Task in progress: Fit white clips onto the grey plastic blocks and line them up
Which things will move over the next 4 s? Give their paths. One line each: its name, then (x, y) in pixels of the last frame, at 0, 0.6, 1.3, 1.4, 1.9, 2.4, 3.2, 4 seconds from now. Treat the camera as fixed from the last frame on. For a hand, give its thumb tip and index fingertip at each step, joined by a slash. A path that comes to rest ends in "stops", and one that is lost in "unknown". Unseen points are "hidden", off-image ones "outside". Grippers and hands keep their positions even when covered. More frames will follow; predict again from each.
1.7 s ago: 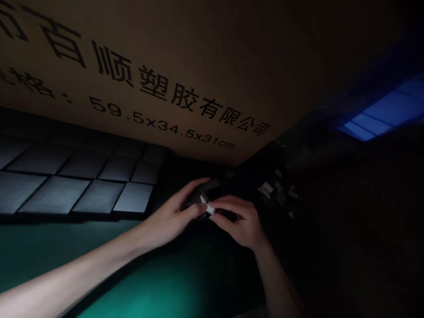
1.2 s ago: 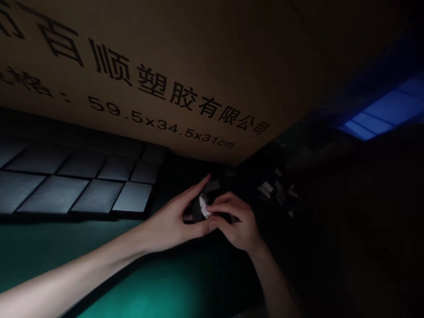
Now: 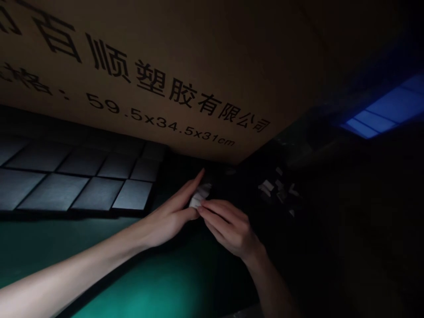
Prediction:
small grey box: (199, 195) (198, 189) (197, 192) (198, 192) (198, 189) (200, 192) (199, 193) (204, 204)
bunch of white clips: (197, 200) (198, 190) (196, 194) (196, 195) (197, 191) (200, 193) (200, 194) (202, 208)
folded white paper slip: hidden hidden hidden hidden hidden (221, 187) (223, 187) (207, 194)
left hand: (199, 208)/(203, 171) (201, 192)/(197, 169) (207, 192)/(202, 173) (207, 193)/(204, 175) (208, 194)/(200, 171) (214, 207)/(201, 170) (216, 209)/(203, 173) (217, 227)/(209, 180)
right hand: (207, 218)/(194, 208) (218, 210)/(201, 210) (282, 170)/(272, 168) (284, 160)/(283, 160) (280, 163)/(282, 162) (224, 190)/(232, 178) (224, 194)/(230, 181) (215, 192)/(215, 174)

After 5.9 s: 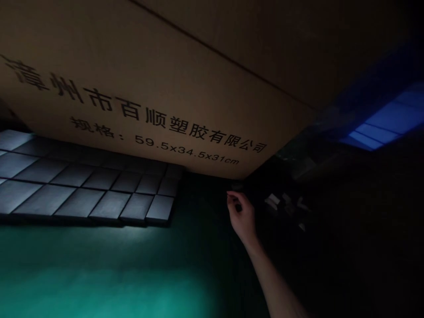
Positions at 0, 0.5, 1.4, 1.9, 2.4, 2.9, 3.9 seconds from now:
small grey box: hidden hidden (217, 189) (217, 198) (216, 201) (217, 204) hidden
small cluster of white clips: (272, 201) (272, 201) (219, 186) (241, 189) (232, 188) stops
grey box with white clips: hidden hidden hidden hidden (295, 218) (253, 203) (252, 212)
right hand: (230, 197)/(227, 194) (261, 205)/(280, 188) (221, 201)/(234, 178) (242, 198)/(245, 187) (291, 220)/(296, 215) (254, 212)/(264, 196) (244, 217)/(251, 207)

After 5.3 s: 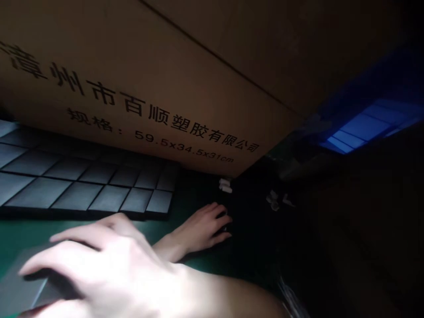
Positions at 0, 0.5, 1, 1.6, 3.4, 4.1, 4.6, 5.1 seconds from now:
small grey box: (221, 223) (219, 222) (217, 212) (215, 201) hidden (212, 190) (213, 192) (214, 194)
bunch of white clips: hidden hidden hidden (272, 204) (215, 187) (212, 190) (211, 192) (211, 196)
left hand: (230, 234)/(232, 224) (227, 232)/(230, 221) (226, 208)/(224, 202) (222, 195)/(220, 194) unknown

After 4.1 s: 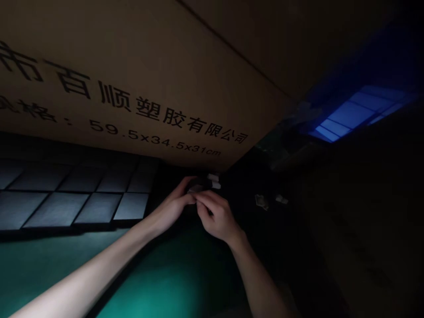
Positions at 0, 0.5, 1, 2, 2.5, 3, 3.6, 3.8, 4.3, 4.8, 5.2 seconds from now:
bunch of white clips: (262, 201) (262, 201) (262, 201) (262, 201) (262, 203) (213, 214) (202, 213) (205, 215) (203, 208) (207, 204) (216, 196)
left hand: (195, 196)/(201, 179) (193, 198)/(202, 182) (193, 202)/(204, 183) (192, 197)/(200, 179) (192, 193)/(198, 178) (193, 192)/(197, 178) (190, 184)/(198, 178) (186, 175)/(198, 177) stops
right hand: (200, 203)/(188, 196) (200, 203)/(190, 197) (200, 200)/(196, 198) (198, 203)/(191, 194) (256, 200)/(260, 194) (221, 212)/(217, 203) (202, 224)/(208, 212) (208, 223)/(210, 212) (209, 215)/(203, 202) (216, 211)/(215, 196) (221, 202)/(216, 198)

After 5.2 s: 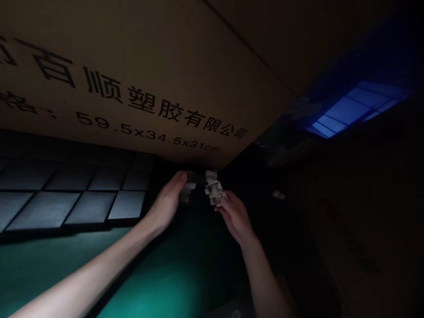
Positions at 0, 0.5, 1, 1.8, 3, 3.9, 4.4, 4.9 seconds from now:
small grey box: (189, 188) (190, 189) (192, 191) (190, 194) (195, 189) (202, 193) (191, 191) (193, 185)
bunch of white clips: (215, 193) (209, 197) (209, 198) (210, 199) (215, 194) (237, 174) (203, 200) (208, 198)
left hand: (187, 172)/(197, 172) (191, 174)/(200, 173) (190, 174)/(199, 177) (189, 172)/(197, 179) (207, 200)/(193, 182) (201, 183)/(202, 165) (195, 180)/(195, 165) (200, 194)/(200, 169)
right hand: (220, 199)/(214, 195) (211, 208)/(211, 199) (211, 208)/(212, 201) (211, 210)/(214, 202) (215, 204)/(218, 192) (228, 176)/(229, 166) (200, 210)/(196, 187) (196, 206)/(198, 189)

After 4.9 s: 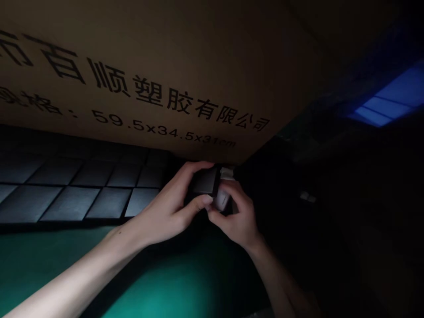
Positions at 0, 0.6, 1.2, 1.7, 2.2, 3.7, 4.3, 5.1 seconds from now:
small grey box: (204, 183) (207, 185) (202, 180) (202, 184) (200, 189) (205, 187) (208, 190) (202, 192)
bunch of white clips: (221, 200) (219, 203) (213, 196) (210, 195) (213, 198) (214, 202) (213, 206) (208, 201)
left hand: (212, 194)/(212, 165) (211, 192)/(216, 170) (206, 183)/(211, 163) (198, 172)/(212, 161) (201, 173)/(213, 165) (215, 188)/(215, 169) (216, 189)/(217, 172) (205, 175)/(209, 166)
right hand: (209, 205)/(211, 188) (201, 209)/(215, 197) (204, 207)/(215, 182) (222, 201)/(222, 183) (219, 197)/(216, 187) (208, 207)/(205, 194) (209, 207)/(205, 202) (216, 208)/(208, 200)

